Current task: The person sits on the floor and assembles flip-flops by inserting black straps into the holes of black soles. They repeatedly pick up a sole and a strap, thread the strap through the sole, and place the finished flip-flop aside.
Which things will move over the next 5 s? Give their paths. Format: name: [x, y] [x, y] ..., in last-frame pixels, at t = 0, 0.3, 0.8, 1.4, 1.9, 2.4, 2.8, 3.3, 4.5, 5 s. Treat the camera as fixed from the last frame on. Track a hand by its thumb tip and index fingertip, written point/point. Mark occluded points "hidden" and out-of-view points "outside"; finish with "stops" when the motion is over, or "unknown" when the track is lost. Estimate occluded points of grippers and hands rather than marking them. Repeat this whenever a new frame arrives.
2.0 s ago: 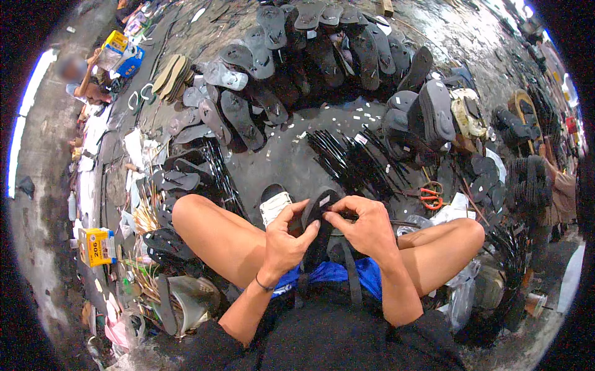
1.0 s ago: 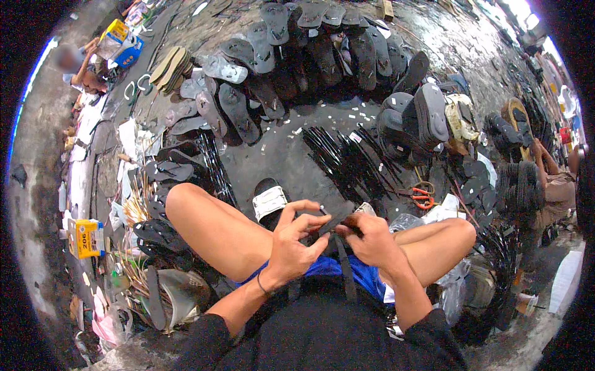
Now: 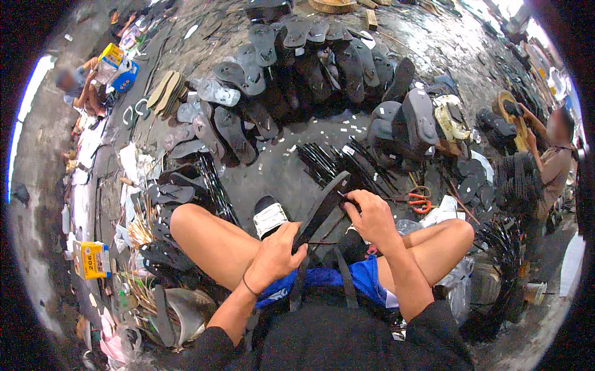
black flip-flop sole: [321, 211] [320, 210] [286, 198] [301, 178] [304, 185] [301, 214] [308, 252] [313, 251] [332, 222] [286, 191]
black flip-flop strap: [350, 200] [351, 193] [334, 177] [347, 162] [340, 168] [370, 191] [330, 241] [330, 245] [331, 202] [277, 177]
left hand: [305, 246]/[299, 223] [303, 244]/[298, 222] [274, 240]/[275, 222] [317, 219]/[306, 207] [315, 224]/[307, 208] [269, 221]/[266, 209] [311, 254]/[305, 233] [316, 258]/[309, 227] [341, 240]/[328, 217] [287, 198]/[265, 180]
right hand: [347, 204]/[350, 196] [348, 198]/[349, 191] [352, 202]/[351, 199] [328, 207]/[335, 206] [321, 213]/[327, 211] [379, 185]/[372, 177] [330, 244]/[331, 237] [329, 249]/[330, 242] [327, 195]/[336, 163] [317, 208]/[310, 201]

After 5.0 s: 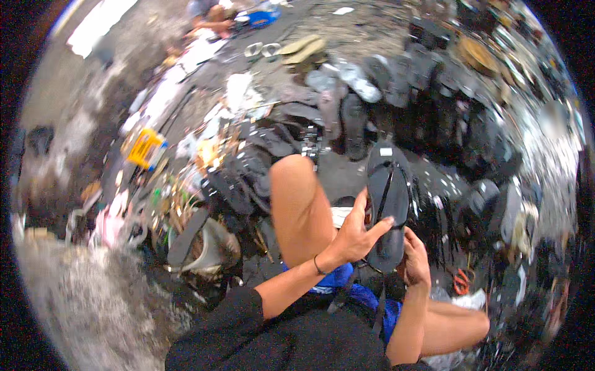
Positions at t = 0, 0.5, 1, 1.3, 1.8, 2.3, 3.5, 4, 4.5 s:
black flip-flop sole: [387, 206] [251, 155] hidden hidden hidden hidden hidden hidden hidden
small stack of black soles: [504, 213] [504, 213] [503, 210] [507, 211] [388, 178] [373, 225] [400, 219] stops
black flip-flop strap: hidden hidden hidden hidden hidden hidden [428, 244] [416, 244] [419, 245]
left hand: [393, 214]/[379, 186] [250, 163]/[238, 151] [271, 142]/[255, 121] [375, 179]/[369, 151] [394, 184]/[383, 171] [378, 223]/[370, 217] [441, 194]/[440, 185] [424, 209]/[425, 196] [430, 219]/[431, 207]
right hand: [398, 235]/[393, 226] [439, 225]/[450, 219] [504, 226]/[491, 238] [506, 224]/[498, 224] [422, 210]/[422, 212] [425, 229]/[429, 228] [428, 252]/[426, 248] [421, 248]/[419, 241] [423, 241]/[427, 232]

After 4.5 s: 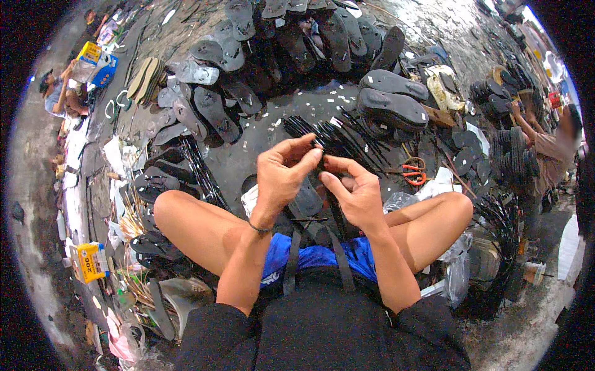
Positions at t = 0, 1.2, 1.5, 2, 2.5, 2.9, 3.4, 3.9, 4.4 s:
black flip-flop sole: hidden [292, 208] [288, 210] [304, 209] [315, 217] [292, 182] [281, 162] [284, 161] [282, 174]
black flip-flop strap: [327, 181] [314, 198] [306, 207] [321, 204] [334, 214] [325, 163] [321, 131] [324, 137] [318, 143]
left hand: [317, 150]/[313, 137] [296, 209]/[290, 194] [292, 209]/[290, 195] [305, 211]/[305, 193] [314, 221]/[306, 213] [303, 211]/[288, 197] [297, 201]/[284, 180] [304, 205]/[287, 181] [300, 206]/[285, 186]
right hand: [327, 175]/[326, 162] [307, 201]/[311, 196] [300, 207]/[302, 204] [319, 207]/[320, 201] [337, 218]/[338, 208] [336, 173]/[339, 168] [311, 190]/[316, 183] [315, 193]/[319, 193] [310, 201]/[313, 199]

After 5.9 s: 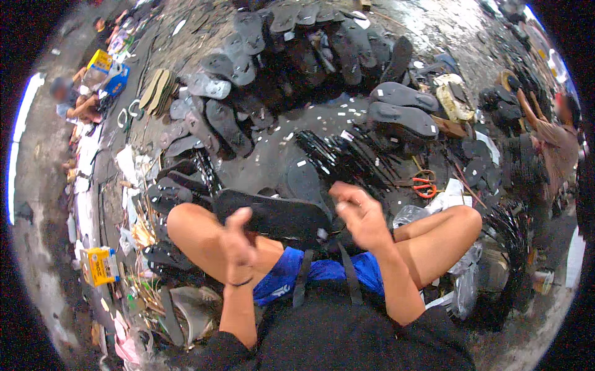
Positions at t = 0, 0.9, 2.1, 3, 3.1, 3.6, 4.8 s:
black flip-flop sole: [274, 217] [307, 246] [343, 225] [257, 160] [252, 160] [283, 149] [300, 160]
black flip-flop strap: [337, 223] [332, 243] [351, 202] [236, 148] [232, 152] [257, 142] [273, 155]
orange-handled scissors: [421, 185] [421, 185] [421, 185] [421, 185] [422, 186] [427, 199] [339, 229]
left hand: [249, 209]/[250, 205] [307, 249]/[302, 221] [318, 250]/[328, 243] [258, 176]/[269, 163] [253, 175]/[266, 159] [283, 167]/[291, 153] [298, 182]/[300, 164]
right hand: [341, 201]/[340, 189] [324, 240]/[328, 234] [365, 180]/[360, 174] [384, 178]/[386, 170] [399, 179]/[404, 172] [424, 204]/[433, 200] [321, 220]/[337, 219]

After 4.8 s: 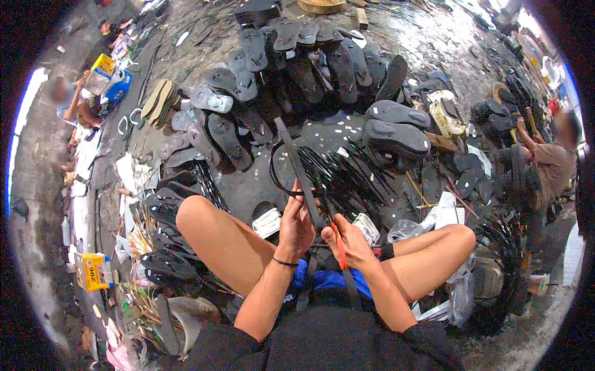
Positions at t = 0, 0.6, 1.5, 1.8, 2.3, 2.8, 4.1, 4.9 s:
black flip-flop sole: [299, 174] [159, 175] hidden hidden hidden hidden hidden hidden
orange-handled scissors: [337, 239] [421, 215] [420, 210] stops
black flip-flop strap: hidden hidden hidden [338, 188] [319, 202] [320, 223] [339, 194] [321, 235]
black flip-flop sole: hidden hidden hidden hidden hidden hidden [303, 189] [302, 242]
left hand: [298, 195]/[299, 178] [164, 198]/[155, 191] [310, 185]/[308, 178] [313, 186]/[310, 182] [299, 164]/[294, 153] [305, 180]/[302, 166] [306, 191]/[292, 178] [303, 243]/[303, 227]
right hand: [320, 231]/[334, 231] [412, 199]/[416, 194] [335, 189]/[338, 185] [335, 181]/[337, 181] [333, 214]/[328, 208] [331, 228]/[323, 224] [336, 195]/[336, 189] [318, 232]/[320, 227]

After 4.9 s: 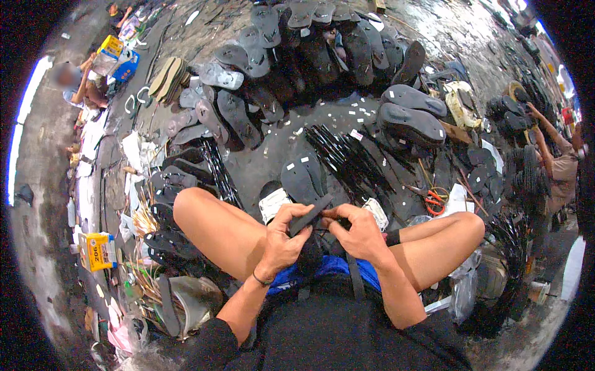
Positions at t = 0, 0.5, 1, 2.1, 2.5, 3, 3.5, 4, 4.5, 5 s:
black flip-flop strap: [330, 218] [341, 218] [361, 207] [346, 147] [345, 154] [365, 163] [385, 168] [336, 227] [335, 230] [354, 192]
black flip-flop sole: [311, 224] [322, 222] [337, 210] [304, 168] [307, 172] [314, 193] [286, 196] [313, 235] [314, 236] [316, 195]
left hand: [311, 226]/[312, 209] [321, 229]/[324, 208] [332, 237]/[324, 219] [317, 205]/[305, 182] [322, 212]/[309, 185] [312, 228]/[304, 192] [261, 202]/[254, 191] [317, 236]/[312, 212] [320, 240]/[317, 211] [293, 211]/[300, 198]
right hand: [327, 215]/[330, 210] [340, 220]/[340, 216] [356, 211]/[358, 206] [337, 204]/[338, 200] [331, 205]/[337, 200] [348, 187]/[350, 167] [381, 173]/[376, 165] [334, 227]/[338, 223] [333, 232]/[337, 224] [359, 200]/[367, 177]

